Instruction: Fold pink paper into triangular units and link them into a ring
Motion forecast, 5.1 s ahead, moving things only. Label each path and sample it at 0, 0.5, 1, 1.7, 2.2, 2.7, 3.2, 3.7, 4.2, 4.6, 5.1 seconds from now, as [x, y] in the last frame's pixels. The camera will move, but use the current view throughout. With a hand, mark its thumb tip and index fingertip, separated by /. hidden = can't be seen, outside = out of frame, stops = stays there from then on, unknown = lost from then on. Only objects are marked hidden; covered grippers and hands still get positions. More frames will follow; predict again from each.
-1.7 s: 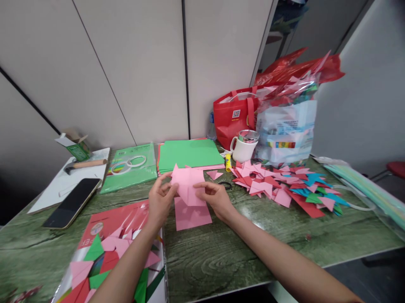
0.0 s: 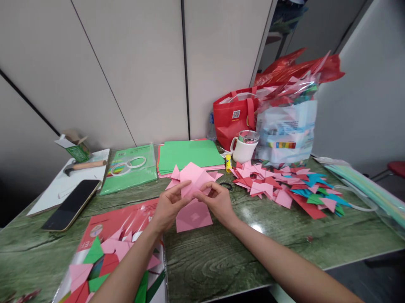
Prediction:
pink origami paper: [195, 181] [195, 182] [196, 181] [192, 180] [190, 183] [194, 187] [189, 188] [192, 186] [195, 185] stops
left hand: [194, 198]/[191, 182] [194, 198]/[192, 184] [195, 198]/[194, 189] [189, 195]/[189, 186] [187, 197]/[188, 190] [180, 188]/[181, 181] [181, 189]/[180, 178] [187, 194]/[186, 180] [192, 201]/[189, 181] [193, 199]/[190, 181] unknown
right hand: [195, 194]/[200, 193] [195, 193]/[202, 191] [195, 193]/[200, 194] [195, 194]/[195, 189] [208, 181]/[204, 181] [202, 187]/[199, 186] [198, 202]/[187, 193] [190, 202]/[194, 195] [195, 194]/[199, 193] stops

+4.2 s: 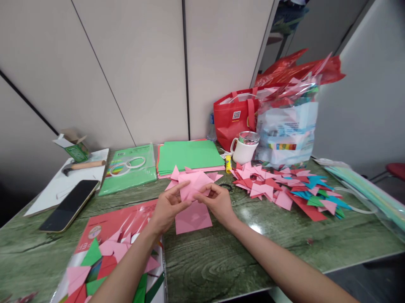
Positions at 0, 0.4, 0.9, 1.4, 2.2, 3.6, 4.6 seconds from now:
pink origami paper: [195, 186] [195, 185] [196, 185] [195, 185] [191, 184] [187, 192] [189, 188]
right hand: [195, 195]/[199, 195] [195, 195]/[200, 192] [196, 194]/[198, 194] [194, 196]/[197, 192] [198, 193]/[197, 188] [197, 204]/[189, 194] [194, 196]/[200, 195]

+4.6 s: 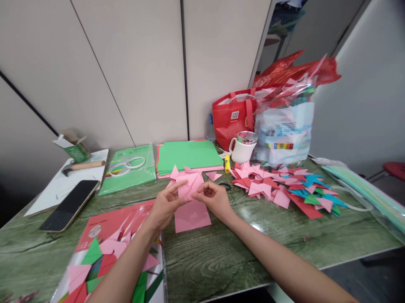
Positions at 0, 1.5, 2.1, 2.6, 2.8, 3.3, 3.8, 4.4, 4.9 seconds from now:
pink origami paper: [189, 187] [190, 185] [189, 184] [185, 183] [185, 183] [186, 185] [189, 187] [192, 195] [191, 195]
right hand: [193, 195]/[199, 194] [194, 195]/[196, 192] [192, 197]/[196, 192] [198, 190]/[195, 187] [197, 191]/[194, 187] [199, 189]/[196, 185] [198, 192]/[194, 183] [198, 192]/[194, 184] [193, 197]/[193, 184]

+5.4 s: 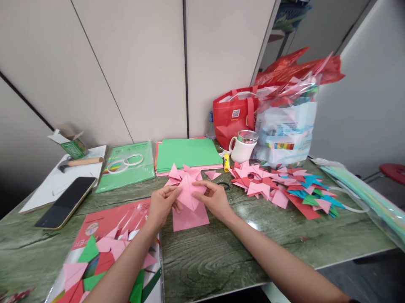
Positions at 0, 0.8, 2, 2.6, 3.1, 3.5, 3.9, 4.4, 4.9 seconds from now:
pink origami paper: [189, 193] [190, 194] [191, 190] [191, 189] [189, 190] [189, 187] [187, 189] [189, 182] [188, 182]
left hand: [183, 189]/[183, 189] [187, 193]/[184, 196] [189, 195]/[187, 204] [186, 193]/[182, 201] [185, 191]/[181, 201] [184, 191]/[183, 198] [181, 193]/[185, 190] [184, 194]/[187, 186] [186, 196]/[188, 192]
right hand: [194, 194]/[193, 185] [193, 199]/[188, 188] [194, 195]/[194, 185] [193, 195]/[191, 187] [193, 197]/[190, 187] [198, 189]/[199, 181] [196, 193]/[191, 191] [200, 189]/[196, 186] [195, 195]/[192, 191]

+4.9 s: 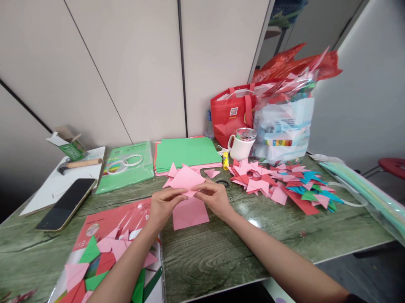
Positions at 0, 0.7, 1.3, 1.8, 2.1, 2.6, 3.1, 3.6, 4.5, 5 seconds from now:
pink origami paper: [187, 181] [188, 182] [188, 181] [188, 184] [187, 186] [184, 186] [184, 187] [188, 190] [186, 187] [187, 187]
left hand: [186, 195]/[187, 191] [187, 194]/[185, 182] [189, 193]/[186, 191] [189, 193]/[185, 182] [188, 193]/[186, 191] [187, 193]/[185, 191] [185, 194]/[182, 195] [189, 196]/[185, 197] [186, 192]/[187, 190] [183, 193]/[186, 187]
right hand: [194, 193]/[191, 190] [191, 194]/[195, 194] [192, 192]/[198, 190] [191, 194]/[196, 193] [189, 197]/[192, 195] [188, 199]/[190, 195] [188, 200]/[190, 197] [187, 203]/[186, 197] [190, 195]/[190, 191] [197, 184]/[194, 182]

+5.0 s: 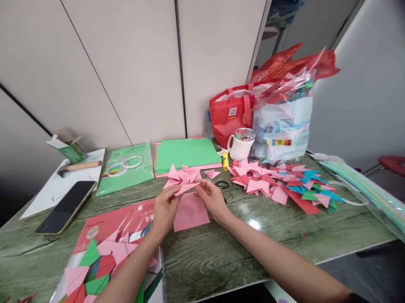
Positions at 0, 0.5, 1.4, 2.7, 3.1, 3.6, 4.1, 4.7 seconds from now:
left hand: [183, 194]/[186, 188] [181, 193]/[189, 189] [192, 202]/[192, 195] [189, 194]/[190, 190] [189, 196]/[189, 196] [187, 193]/[188, 195] [186, 193]/[188, 195] [189, 198]/[189, 198]
right hand: [197, 185]/[194, 183] [196, 188]/[196, 181] [195, 193]/[189, 192] [192, 193]/[196, 190] [191, 194]/[191, 193] [189, 193]/[192, 187] [192, 194]/[190, 188] [189, 198]/[186, 190]

